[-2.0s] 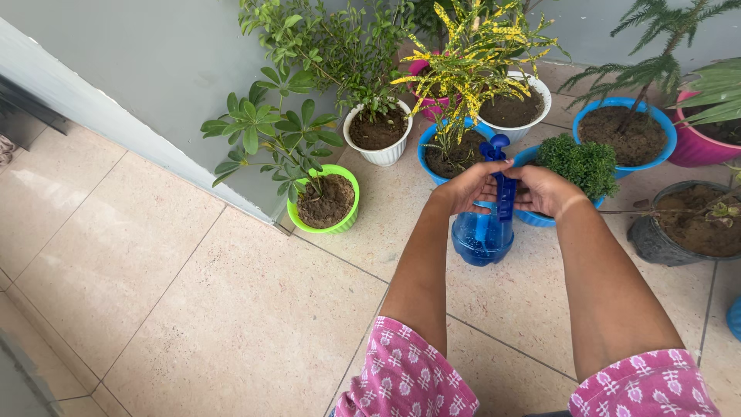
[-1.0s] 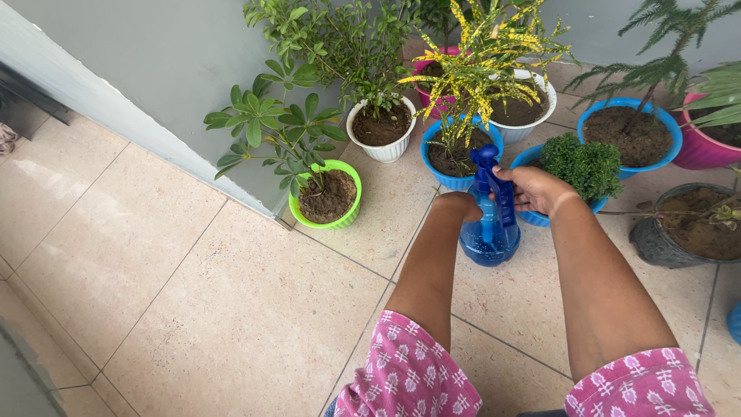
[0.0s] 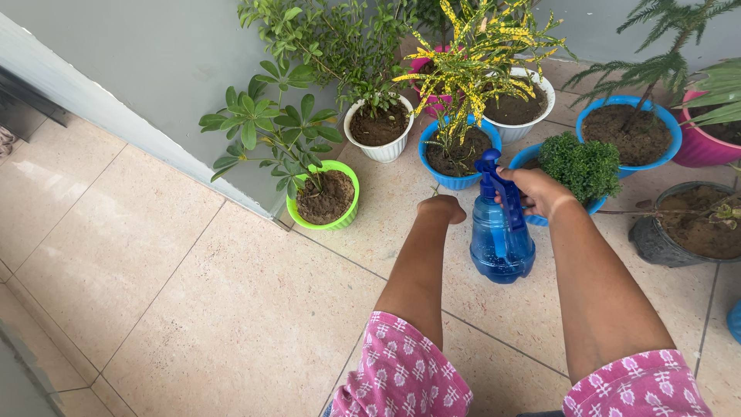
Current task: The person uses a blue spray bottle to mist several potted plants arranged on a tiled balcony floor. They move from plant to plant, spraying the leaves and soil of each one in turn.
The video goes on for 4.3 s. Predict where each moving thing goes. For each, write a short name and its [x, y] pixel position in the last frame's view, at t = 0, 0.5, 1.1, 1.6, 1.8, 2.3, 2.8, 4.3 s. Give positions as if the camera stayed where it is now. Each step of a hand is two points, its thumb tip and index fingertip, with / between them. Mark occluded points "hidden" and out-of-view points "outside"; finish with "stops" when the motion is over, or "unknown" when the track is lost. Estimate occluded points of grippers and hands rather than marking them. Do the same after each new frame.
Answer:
left hand: [453, 217]/[449, 210] [454, 183]/[459, 167] [448, 180]/[447, 183] [449, 181]/[450, 184] [449, 185]/[453, 182] [451, 180]/[454, 179] [440, 181]/[440, 186] [459, 176]/[456, 184]

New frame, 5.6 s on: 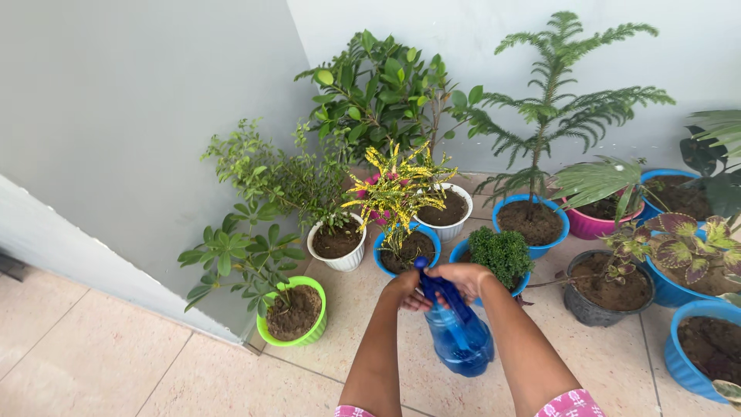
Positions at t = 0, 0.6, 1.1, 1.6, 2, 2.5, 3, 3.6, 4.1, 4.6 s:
blue spray bottle: [455, 326] [478, 204] [474, 191] [464, 203] [444, 222] [438, 213] [412, 195] [350, 181] [312, 246] [302, 273]
left hand: [420, 265]/[423, 287] [481, 170]/[469, 163] [526, 179]/[499, 164] [513, 188]/[489, 177] [475, 181]/[455, 183] [470, 164]/[442, 179] [439, 140]/[431, 159] [420, 139]/[382, 157] [316, 190]/[318, 210] [306, 240]/[304, 237]
right hand: [425, 272]/[436, 293] [489, 144]/[477, 161] [546, 145]/[517, 159] [532, 159]/[512, 171] [475, 165]/[467, 182] [452, 149]/[456, 180] [437, 118]/[428, 157] [433, 138]/[415, 169] [322, 189]/[327, 210] [308, 226]/[304, 237]

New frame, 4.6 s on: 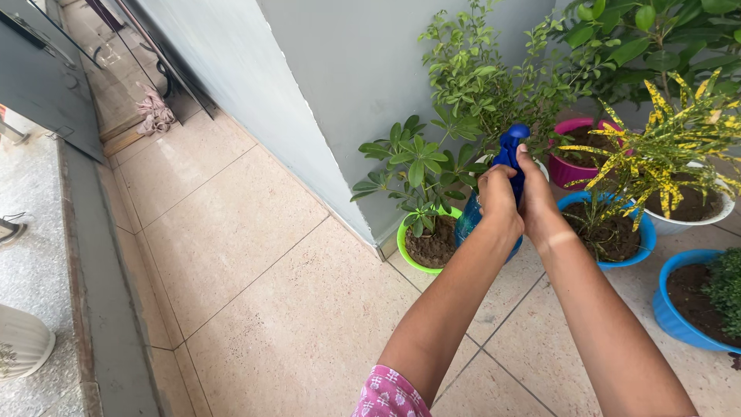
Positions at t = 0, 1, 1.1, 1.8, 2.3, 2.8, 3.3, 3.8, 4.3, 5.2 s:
blue spray bottle: [486, 203] [504, 253] [504, 255] [503, 263] [577, 314] [668, 357] [631, 338] [626, 349] [634, 348] [674, 377]
left hand: [512, 170]/[503, 164] [516, 210]/[507, 229] [521, 211]/[510, 225] [508, 238]/[491, 252] [555, 235]/[540, 260] [668, 258]/[673, 286] [659, 254]/[647, 283] [641, 280]/[630, 280] [652, 285]/[637, 287] [672, 314]/[656, 315]
right hand: [519, 153]/[505, 164] [521, 211]/[509, 226] [527, 209]/[514, 224] [506, 232]/[508, 247] [572, 240]/[554, 244] [708, 273]/[677, 282] [679, 273]/[656, 272] [661, 276]/[639, 275] [669, 278]/[647, 281] [679, 297]/[664, 312]

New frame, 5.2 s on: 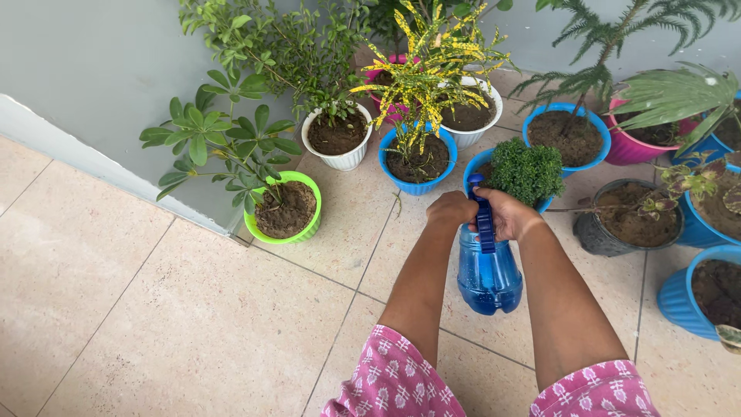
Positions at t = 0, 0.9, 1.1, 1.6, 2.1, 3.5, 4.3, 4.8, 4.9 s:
blue spray bottle: [487, 257] [485, 251] [482, 250] [453, 222] [454, 226] [448, 223] stops
left hand: [474, 208]/[467, 213] [482, 176]/[464, 204] [478, 176]/[467, 205] [433, 167]/[429, 197] [440, 160]/[438, 202] [443, 161]/[425, 187] [446, 166]/[427, 185] stops
right hand: [476, 193]/[471, 209] [487, 175]/[476, 193] [488, 175]/[479, 192] [443, 169]/[435, 182] [445, 165]/[438, 185] [449, 167]/[437, 181] [451, 170]/[440, 184] stops

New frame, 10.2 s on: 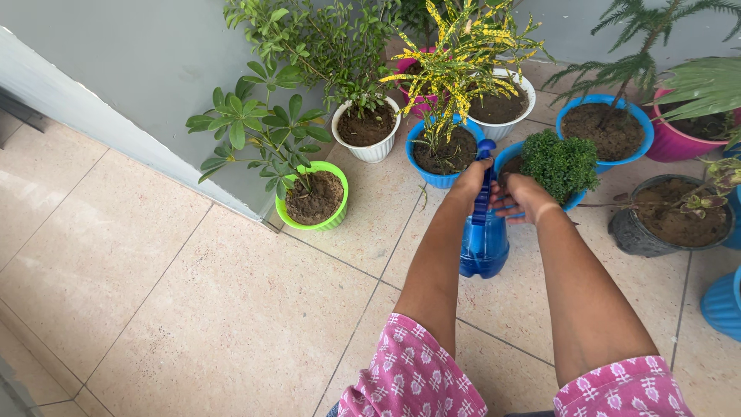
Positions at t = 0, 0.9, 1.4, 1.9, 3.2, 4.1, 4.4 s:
blue spray bottle: [483, 225] [488, 224] [487, 224] [483, 220] [455, 206] [454, 212] [450, 206]
left hand: [490, 161]/[492, 182] [518, 172]/[509, 196] [516, 171]/[507, 197] [512, 168]/[501, 197] [471, 149]/[472, 180] [478, 158]/[480, 182] [477, 154]/[482, 182]
right hand: [502, 181]/[494, 193] [514, 193]/[506, 200] [509, 188]/[503, 200] [505, 187]/[499, 199] [495, 164]/[486, 189] [486, 158]/[478, 190] [488, 158]/[479, 189]

